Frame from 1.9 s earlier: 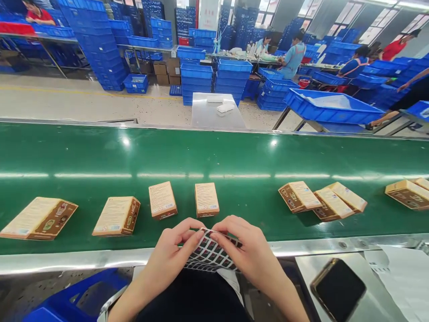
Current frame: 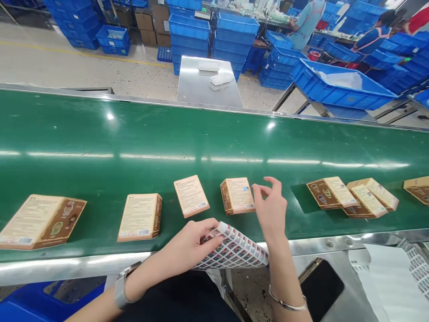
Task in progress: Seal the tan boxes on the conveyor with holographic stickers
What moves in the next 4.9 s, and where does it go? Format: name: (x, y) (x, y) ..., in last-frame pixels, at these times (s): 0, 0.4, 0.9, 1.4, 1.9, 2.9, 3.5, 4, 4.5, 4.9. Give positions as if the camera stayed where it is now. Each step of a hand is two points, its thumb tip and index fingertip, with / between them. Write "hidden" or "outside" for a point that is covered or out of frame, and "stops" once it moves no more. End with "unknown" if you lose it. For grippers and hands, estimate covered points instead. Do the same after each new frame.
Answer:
holographic sticker sheet: (231, 249) (156, 292) (129, 292) (120, 290) outside outside outside outside outside outside
left hand: (222, 237)/(221, 243) (154, 266)/(143, 289) (131, 253)/(126, 276) (138, 246)/(123, 267) (26, 284)/(45, 290) outside outside outside outside outside
right hand: (255, 186)/(263, 179) (168, 264)/(160, 263) (167, 215)/(169, 216) (169, 194)/(176, 195) (56, 280)/(59, 276) (69, 231)/(86, 234) (29, 241)/(61, 225) outside outside outside

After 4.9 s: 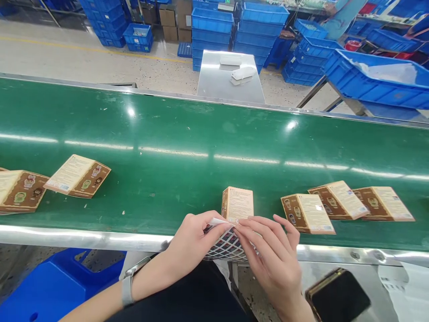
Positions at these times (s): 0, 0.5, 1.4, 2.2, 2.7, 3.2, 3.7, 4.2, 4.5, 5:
holographic sticker sheet: (228, 243) (216, 263) (69, 265) (23, 252) (45, 252) (54, 251) (21, 253) (6, 268) (20, 272) (42, 262)
left hand: (229, 222)/(227, 235) (221, 249)/(219, 254) (70, 254)/(89, 239) (32, 224)/(43, 225) (52, 239)/(55, 241) (58, 241)/(63, 242) (19, 234)/(37, 238) (9, 244)/(24, 245) (16, 268)/(26, 268) (32, 255)/(47, 256)
right hand: (243, 233)/(236, 232) (250, 201)/(246, 201) (94, 247)/(93, 256) (70, 194)/(79, 186) (80, 177)/(95, 180) (100, 175)/(118, 170) (46, 233)/(40, 235) (60, 209)/(66, 209) (77, 198)/(89, 201) (96, 197)/(115, 186)

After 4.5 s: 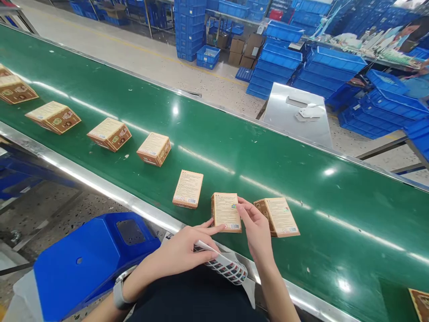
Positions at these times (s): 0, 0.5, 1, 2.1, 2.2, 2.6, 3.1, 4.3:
holographic sticker sheet: (223, 264) (232, 259) (220, 253) (237, 265) (239, 266) (234, 260) (211, 243) (227, 240)
left hand: (218, 257)/(224, 261) (224, 249)/(228, 254) (217, 241)/(216, 242) (234, 265)/(238, 266) (236, 266)/(241, 268) (229, 248)/(225, 249) (213, 219)/(214, 198) (238, 217)/(234, 224)
right hand: (239, 203)/(234, 205) (254, 208)/(261, 201) (238, 246)/(235, 250) (256, 210)/(254, 213) (257, 210)/(257, 213) (263, 228)/(260, 218) (237, 242)/(235, 229) (267, 188)/(261, 187)

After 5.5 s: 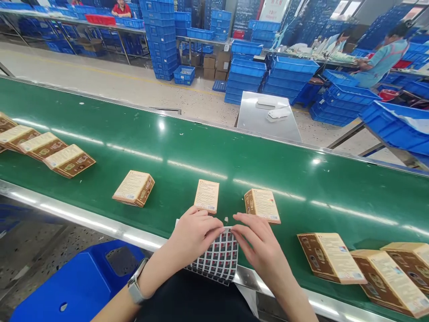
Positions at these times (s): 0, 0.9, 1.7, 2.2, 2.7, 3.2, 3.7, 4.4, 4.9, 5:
holographic sticker sheet: (214, 255) (215, 259) (204, 260) (181, 256) (188, 263) (197, 263) (201, 267) (201, 276) (192, 267) (184, 262)
left hand: (223, 228)/(221, 233) (220, 242)/(215, 251) (216, 237)/(215, 241) (180, 225)/(181, 230) (194, 247)/(191, 256) (204, 249)/(203, 258) (212, 249)/(208, 232) (212, 244)/(208, 250) (199, 235)/(195, 242) (187, 228)/(183, 235)
right hand: (238, 233)/(231, 231) (234, 196)/(234, 199) (228, 240)/(223, 229) (211, 222)/(208, 220) (206, 197)/(205, 200) (223, 194)/(230, 188) (224, 246)/(220, 227) (226, 248)/(223, 257) (222, 246)/(216, 248) (219, 236)/(216, 238)

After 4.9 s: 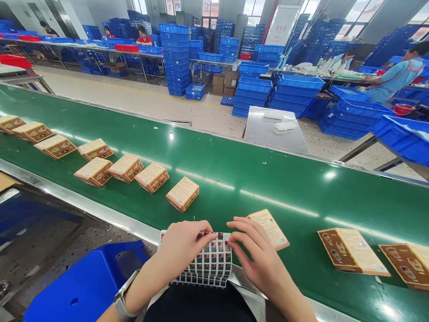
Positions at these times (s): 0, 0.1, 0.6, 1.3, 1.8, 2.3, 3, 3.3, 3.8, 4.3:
holographic sticker sheet: (206, 260) (198, 256) (193, 265) (205, 265) (207, 262) (196, 257) (206, 264) (210, 267) (209, 258) (206, 258)
left hand: (212, 232)/(208, 239) (201, 226)/(198, 232) (201, 238)/(199, 243) (216, 242)/(213, 248) (209, 238)/(207, 242) (196, 222)/(194, 225) (214, 238)/(210, 241) (220, 242)/(215, 245) (213, 231)/(209, 233) (206, 228)/(203, 232)
right hand: (235, 243)/(229, 244) (232, 234)/(229, 236) (210, 190)/(209, 193) (225, 192)/(229, 189) (223, 235)/(217, 232) (219, 198)/(218, 195) (221, 193)/(221, 194) (227, 191)/(233, 188) (223, 234)/(219, 223) (223, 228)/(220, 230)

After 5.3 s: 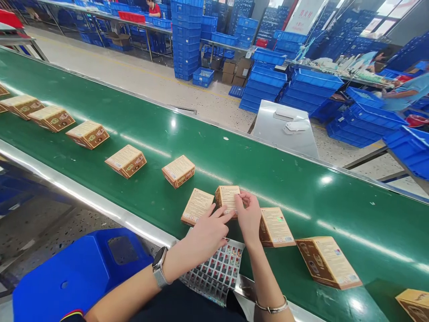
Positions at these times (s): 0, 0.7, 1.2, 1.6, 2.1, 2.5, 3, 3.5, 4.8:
holographic sticker sheet: (216, 270) (223, 275) (221, 279) (223, 275) (237, 280) (231, 269) (214, 268) (218, 272) (236, 278)
tan and brown box: (198, 207) (198, 207) (230, 224) (239, 219) (253, 224) (295, 255) stops
tan and brown box: (178, 171) (178, 171) (178, 171) (178, 171) (178, 171) (178, 171) (178, 171) (232, 210) (280, 231)
left hand: (228, 240)/(222, 242) (222, 246)/(218, 251) (218, 262)/(213, 262) (220, 261)/(216, 264) (234, 267)/(229, 270) (227, 252)/(225, 254) (207, 243)/(206, 247) (218, 251)/(216, 254) (236, 256)/(232, 254)
right hand: (238, 194)/(241, 194) (240, 251)/(233, 239) (250, 230)/(249, 221) (251, 210)/(247, 210) (259, 217)/(259, 218) (246, 198)/(257, 182) (224, 235)/(218, 225) (251, 216)/(246, 215) (248, 254)/(242, 251)

